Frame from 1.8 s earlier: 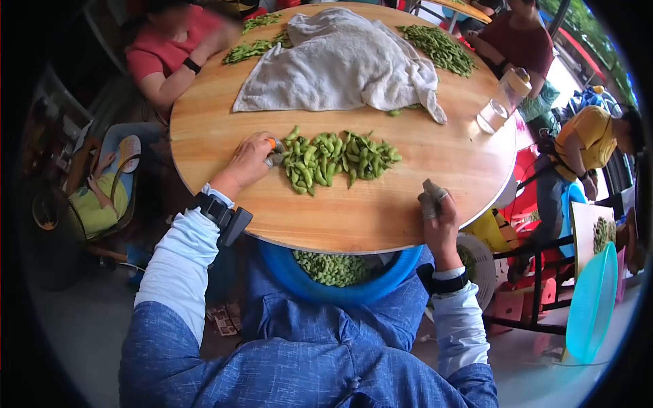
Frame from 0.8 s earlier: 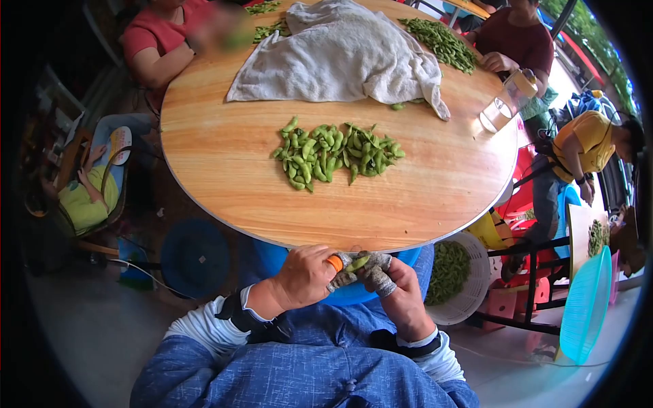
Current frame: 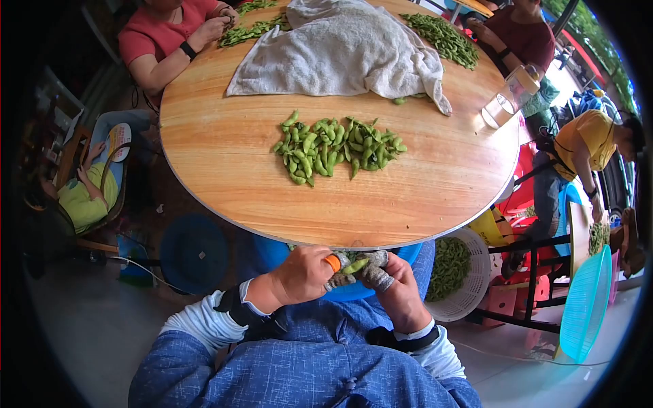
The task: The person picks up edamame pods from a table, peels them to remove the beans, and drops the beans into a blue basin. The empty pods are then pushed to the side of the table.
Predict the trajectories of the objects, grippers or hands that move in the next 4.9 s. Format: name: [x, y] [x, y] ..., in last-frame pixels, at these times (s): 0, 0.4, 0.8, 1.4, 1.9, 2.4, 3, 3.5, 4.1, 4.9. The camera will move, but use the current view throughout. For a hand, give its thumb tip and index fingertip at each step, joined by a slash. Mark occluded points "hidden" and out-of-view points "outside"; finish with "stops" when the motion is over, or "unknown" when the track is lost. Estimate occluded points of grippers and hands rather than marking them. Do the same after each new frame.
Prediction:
green edamame pod: [355, 266] [355, 261] [363, 258] [348, 257] [361, 244] [354, 257] [352, 256] [357, 272] hidden hidden
left hand: [345, 276]/[346, 264] [346, 256]/[361, 258] [339, 270]/[347, 254] [337, 235]/[348, 250] [358, 255]/[358, 251] [338, 270]/[348, 261] [341, 270]/[349, 266] [334, 282]/[340, 273] [303, 140]/[309, 130] [349, 230]/[352, 251]
right hand: [369, 270]/[361, 262] [372, 272]/[359, 261] [373, 269]/[362, 256] [360, 270]/[356, 255] [365, 255]/[358, 249] [355, 269]/[351, 267] [355, 267]/[347, 262] [367, 280]/[365, 270] [433, 266]/[436, 254] [381, 249]/[376, 230]

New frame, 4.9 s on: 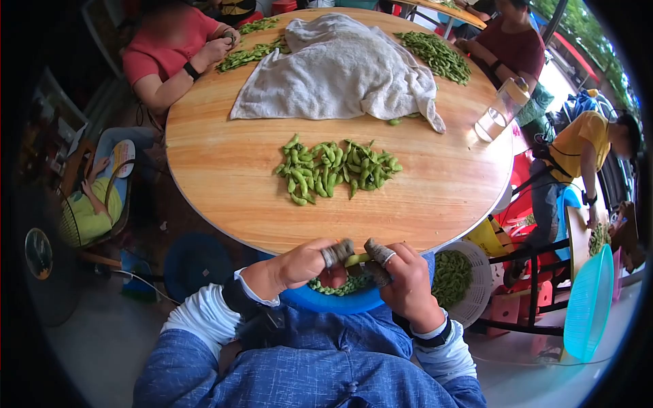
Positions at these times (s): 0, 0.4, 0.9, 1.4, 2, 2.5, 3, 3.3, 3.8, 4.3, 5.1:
green edamame pod: [357, 259] [366, 260] [367, 269] [361, 272] [351, 271] [349, 285] hidden hidden hidden hidden hidden
green edamame pod: hidden hidden hidden hidden hidden hidden hidden hidden hidden [342, 236] [360, 258]
left hand: [349, 245]/[352, 265] [363, 275]/[358, 264] [341, 277]/[334, 274] [355, 281]/[366, 270] [361, 278]/[357, 277] [338, 290]/[347, 282] [343, 310]/[333, 310] [335, 322]/[333, 321] [292, 189]/[295, 186] [334, 246]/[341, 229] [346, 277]/[355, 255]
right hand: [378, 263]/[373, 245] [384, 271]/[374, 260] [376, 276]/[368, 269] [374, 281]/[363, 270] [365, 276]/[358, 270] [362, 290]/[360, 285] [468, 279]/[471, 271] [467, 288]/[469, 285] [448, 272]/[447, 264] [349, 267]/[350, 232] [383, 266]/[372, 259]

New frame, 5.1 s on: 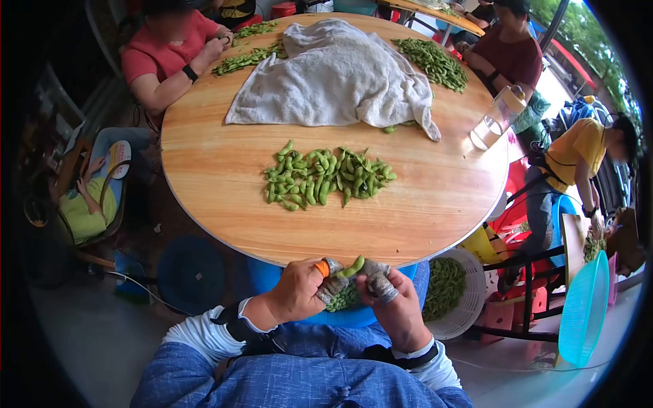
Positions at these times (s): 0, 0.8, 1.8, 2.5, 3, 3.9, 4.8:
green edamame pod: [352, 267] [356, 272] [352, 271] [346, 279] [343, 285] [435, 286] hidden
left hand: [337, 285]/[347, 265] [335, 291]/[340, 273] [356, 277]/[356, 274] [340, 289]/[348, 277] [350, 294]/[347, 284] [330, 283]/[332, 268] [289, 186]/[288, 182]
right hand: [375, 275]/[364, 268] [366, 282]/[356, 275] [362, 280]/[356, 270] [353, 294]/[351, 281] [353, 298]/[349, 289] [448, 298]/[451, 289] [378, 290]/[375, 279]

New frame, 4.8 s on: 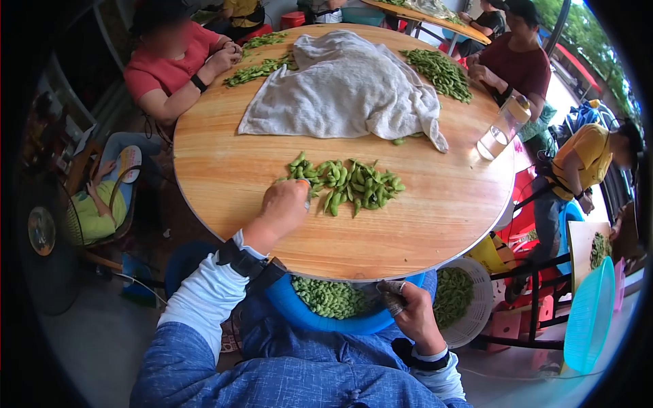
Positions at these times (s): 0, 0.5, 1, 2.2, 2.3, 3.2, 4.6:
dark green edamame pod: hidden [354, 269] [359, 278] [363, 282] [363, 282] [359, 281] [350, 277]
left hand: [301, 196]/[300, 192] [341, 273]/[344, 276] [349, 282]/[345, 287] [355, 285]/[350, 291] [355, 285]/[350, 291] [346, 277]/[354, 284] [344, 276]/[350, 274]
right hand: [386, 297]/[384, 287] [368, 283]/[356, 273] [372, 288]/[357, 281] [373, 294]/[365, 282] [372, 295]/[364, 282] [369, 292]/[360, 281] [355, 291]/[356, 280]

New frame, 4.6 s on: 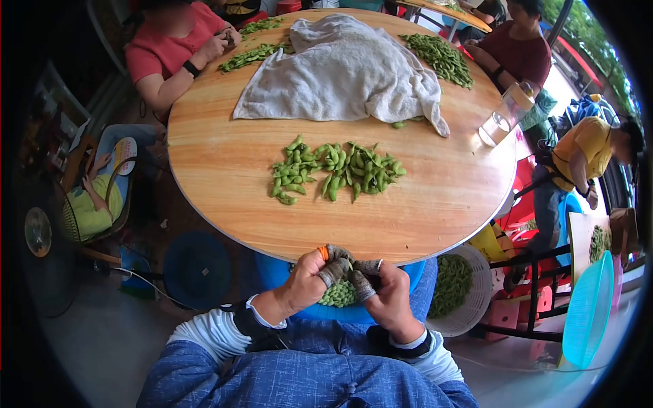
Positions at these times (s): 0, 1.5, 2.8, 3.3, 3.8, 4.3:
left hand: [344, 264]/[350, 262] [330, 207]/[328, 198] [356, 270]/[357, 269] [336, 281]/[350, 265] [347, 282]/[358, 271] [347, 271]/[353, 276]
right hand: [355, 280]/[357, 268] [475, 286]/[476, 282] [378, 266]/[379, 251] [381, 269]/[372, 269] [379, 270]/[369, 265] [377, 272]/[366, 260]

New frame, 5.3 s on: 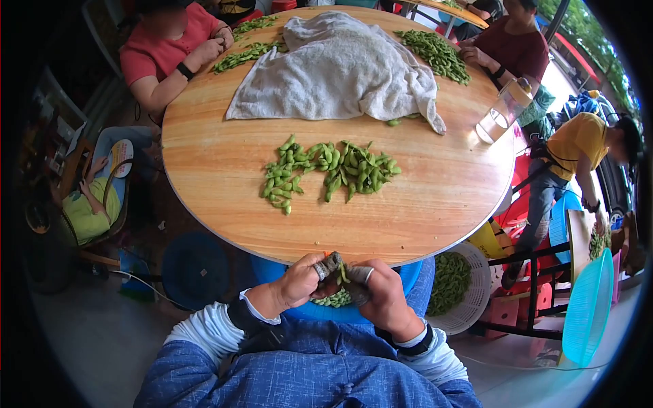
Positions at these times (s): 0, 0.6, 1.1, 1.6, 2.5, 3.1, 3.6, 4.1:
green edamame pod: [343, 273] [335, 271] [362, 268] [460, 273] hidden hidden hidden hidden
small pale green edamame piece: [287, 209] [287, 209] [287, 209] [300, 228] [324, 261] [324, 262] hidden hidden
left hand: [335, 254]/[345, 271] [336, 262]/[344, 271] [329, 275]/[340, 273] [282, 222]/[281, 212] [313, 267]/[315, 255] [280, 202]/[278, 199] [338, 267]/[336, 260] [334, 265]/[334, 260]
right hand: [351, 283]/[352, 273] [353, 284]/[347, 269] [378, 271]/[377, 259] [467, 275]/[466, 271] [403, 260]/[403, 246] [421, 241]/[424, 228] [353, 272]/[344, 263] [354, 278]/[347, 272]

